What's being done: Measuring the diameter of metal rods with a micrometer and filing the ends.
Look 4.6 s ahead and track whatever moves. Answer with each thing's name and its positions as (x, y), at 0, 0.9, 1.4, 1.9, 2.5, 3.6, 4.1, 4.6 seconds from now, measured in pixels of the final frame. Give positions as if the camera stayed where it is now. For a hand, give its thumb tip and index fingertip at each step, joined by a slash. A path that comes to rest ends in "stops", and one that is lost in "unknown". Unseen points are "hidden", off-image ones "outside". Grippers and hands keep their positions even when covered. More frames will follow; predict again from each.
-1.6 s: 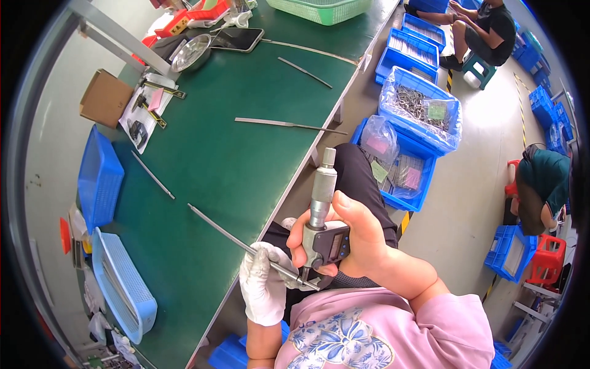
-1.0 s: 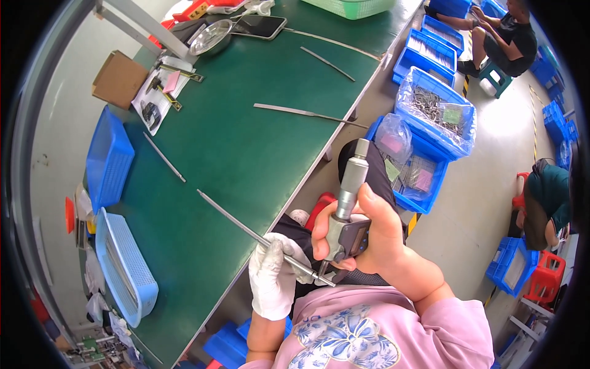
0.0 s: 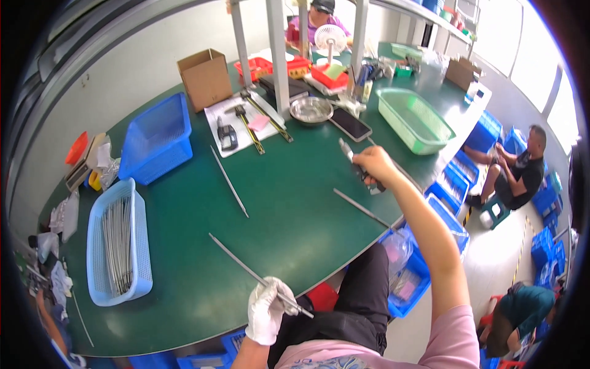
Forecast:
digital micrometer: (362, 168) (350, 166) (350, 166) (350, 166) (350, 166) (350, 166) (350, 166) (341, 167)
long steel rod: (260, 279) (241, 266) (239, 268) (241, 205) (229, 181) stops
long steel rod: hidden hidden hidden hidden hidden hidden (196, 216) (212, 189)
left hand: (271, 284)/(279, 289) (248, 273)/(261, 279) (252, 269)/(262, 275) (253, 211)/(260, 222) (242, 192)/(241, 195) (102, 261)/(102, 272) (203, 234)/(209, 261) (245, 191)/(258, 208)
right hand: (355, 158)/(358, 166) (477, 147)/(485, 128) unknown

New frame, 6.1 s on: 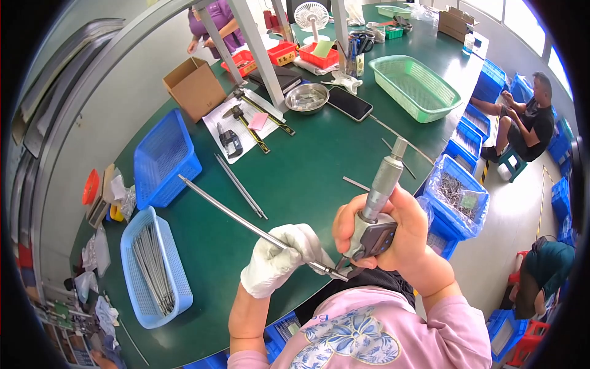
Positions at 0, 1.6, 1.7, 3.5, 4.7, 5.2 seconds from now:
digital micrometer: (374, 220) (329, 260) (330, 261) (340, 226) (340, 230) (351, 224)
long steel rod: (262, 232) (246, 233) (247, 230) (254, 229) (254, 229) (259, 231)
left hand: (296, 257)/(306, 259) (296, 225)/(279, 233) (291, 221)/(281, 232) (281, 226)/(293, 250) (285, 227)/(295, 249) (279, 224)/(290, 249)
right hand: (398, 170)/(348, 233) (311, 249)/(317, 243) (312, 249)/(318, 242) (384, 174)/(327, 227) (393, 174)/(331, 233) (386, 179)/(316, 230)

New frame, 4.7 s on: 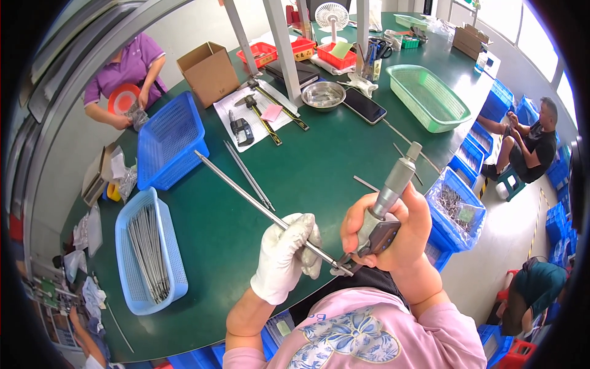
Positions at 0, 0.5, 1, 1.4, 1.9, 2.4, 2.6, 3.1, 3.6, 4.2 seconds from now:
digital micrometer: (382, 217) (375, 216) (376, 216) (380, 218) (376, 219) (378, 216) (381, 218) (375, 185) (392, 194) (415, 225)
long steel rod: (272, 217) (277, 219) (278, 221) (277, 221) (277, 220) (283, 219) (281, 222) (300, 262) (283, 236) (282, 216)
left hand: (306, 217)/(312, 240) (298, 214)/(307, 240) (300, 219)/(308, 244) (297, 217)/(308, 241) (301, 218)/(309, 243) (300, 215)/(310, 241) (301, 223)/(304, 249) (280, 301)/(264, 313) (230, 246)/(252, 224) (323, 229)/(335, 237)
right hand: (417, 173)/(355, 225) (412, 178)/(339, 221) (401, 177)/(346, 218) (404, 179)/(348, 220) (407, 180)/(345, 222) (407, 180)/(340, 223) (410, 175)/(352, 217) (359, 186)/(359, 179) (370, 197)/(375, 187) (429, 210)/(392, 216)

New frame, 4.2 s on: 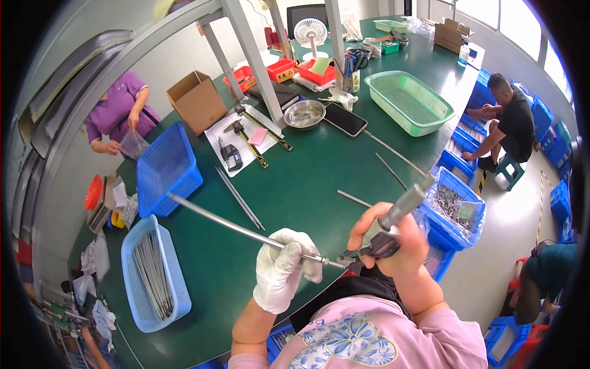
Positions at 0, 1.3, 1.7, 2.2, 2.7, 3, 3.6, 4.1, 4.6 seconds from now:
digital micrometer: (385, 235) (367, 225) (370, 226) (370, 230) (360, 227) (355, 227) (361, 227) (353, 188) (328, 155)
long steel rod: (256, 236) (279, 232) (278, 232) (277, 234) (280, 234) (280, 233) (278, 233) (268, 228) (270, 249)
left hand: (293, 245)/(308, 252) (309, 246)/(319, 255) (308, 248)/(318, 255) (309, 249)/(320, 257) (304, 246)/(314, 258) (301, 244)/(312, 254) (301, 246)/(312, 258) (296, 244)/(307, 252) (307, 249)/(315, 249)
right hand: (397, 219)/(362, 228) (389, 177)/(339, 227) (395, 178)/(342, 231) (401, 193)/(337, 240) (393, 183)/(331, 236) (385, 185)/(325, 235) (389, 186)/(332, 231) (361, 156)/(336, 181) (319, 150)/(331, 155)

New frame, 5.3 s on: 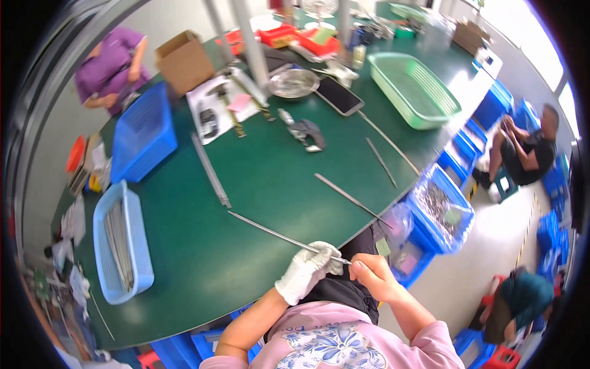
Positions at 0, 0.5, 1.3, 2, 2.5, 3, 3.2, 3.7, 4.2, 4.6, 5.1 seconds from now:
long steel rod: (293, 242) (315, 232) (319, 238) stops
flat metal file: (354, 200) (354, 200) (368, 222) (376, 235) (378, 235) (384, 230) (402, 227) (393, 217) (389, 216) (386, 216) (381, 219)
left hand: (327, 250)/(336, 252) (342, 248)/(350, 241) (343, 245)/(356, 238) (348, 247)/(358, 238) (349, 246)/(358, 238) stops
right hand: (356, 264)/(354, 275) (372, 253)/(370, 262) (399, 265)/(396, 260) (365, 270)/(366, 261) (367, 271)/(371, 261) (372, 267)/(376, 258) (376, 258)/(384, 250) (374, 254)/(377, 246) stops

